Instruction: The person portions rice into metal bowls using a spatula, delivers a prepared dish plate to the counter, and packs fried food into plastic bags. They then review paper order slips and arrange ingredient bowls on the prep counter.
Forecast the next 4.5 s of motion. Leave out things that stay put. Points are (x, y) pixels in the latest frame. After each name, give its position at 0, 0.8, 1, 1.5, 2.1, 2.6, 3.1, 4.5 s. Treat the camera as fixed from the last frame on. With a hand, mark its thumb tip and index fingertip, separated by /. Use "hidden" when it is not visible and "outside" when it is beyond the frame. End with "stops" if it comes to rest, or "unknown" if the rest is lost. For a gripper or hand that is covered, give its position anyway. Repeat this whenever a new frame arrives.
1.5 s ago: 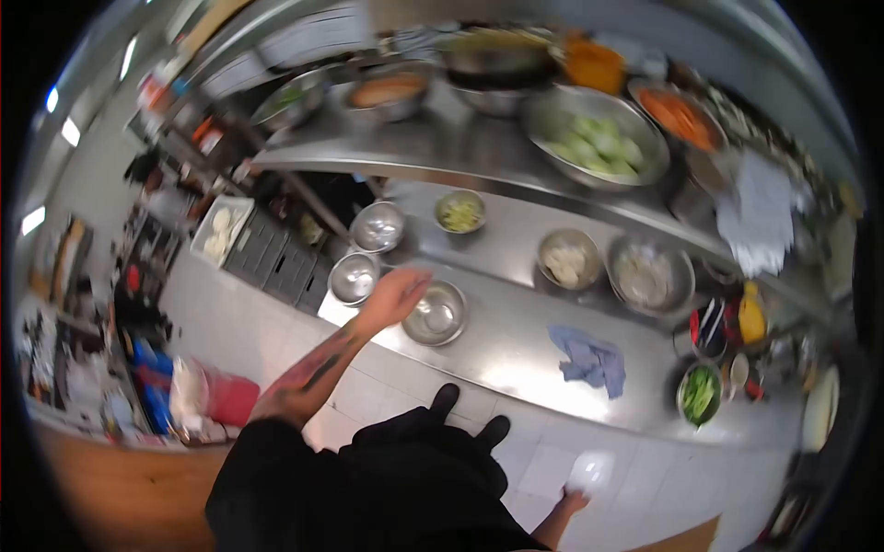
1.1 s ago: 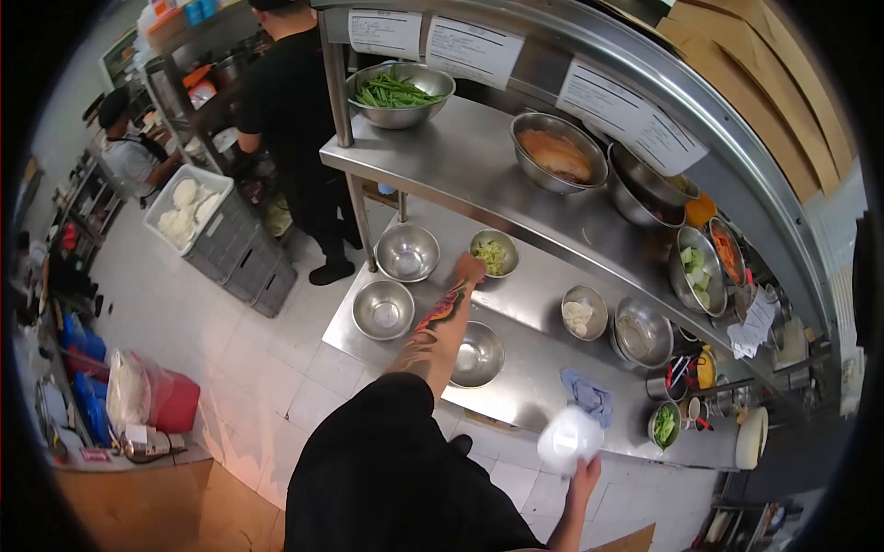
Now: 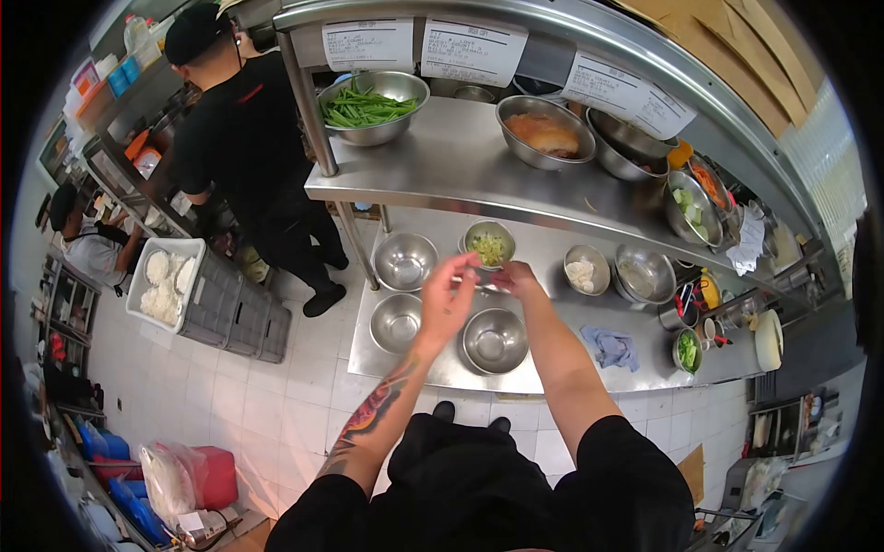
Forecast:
left hand: (474, 272)/(475, 253) (464, 211)/(451, 167) (557, 314)/(566, 296) (586, 134)/(575, 71) (552, 98)/(529, 37) (542, 404)/(551, 395) (546, 432)/(551, 420) (594, 363)/(586, 351)
right hand: (502, 258)/(498, 259) (565, 445)/(564, 446) (563, 442)/(562, 444) (589, 428)/(587, 428) (583, 470)/(579, 469) (597, 416)/(592, 417) (595, 370)/(600, 370) (591, 351)/(593, 350)

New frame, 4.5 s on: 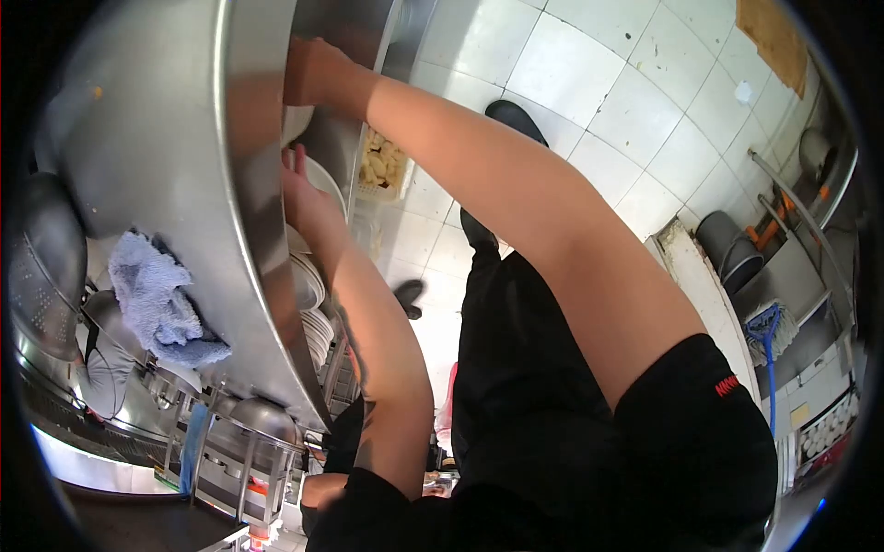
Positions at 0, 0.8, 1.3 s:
white plate: (294, 121) outside hidden
left hand: (270, 147)/(248, 156) (270, 180)/(271, 176) (463, 403)/(478, 354)
right hand: (269, 94)/(286, 55) (303, 97)/(294, 47) unknown

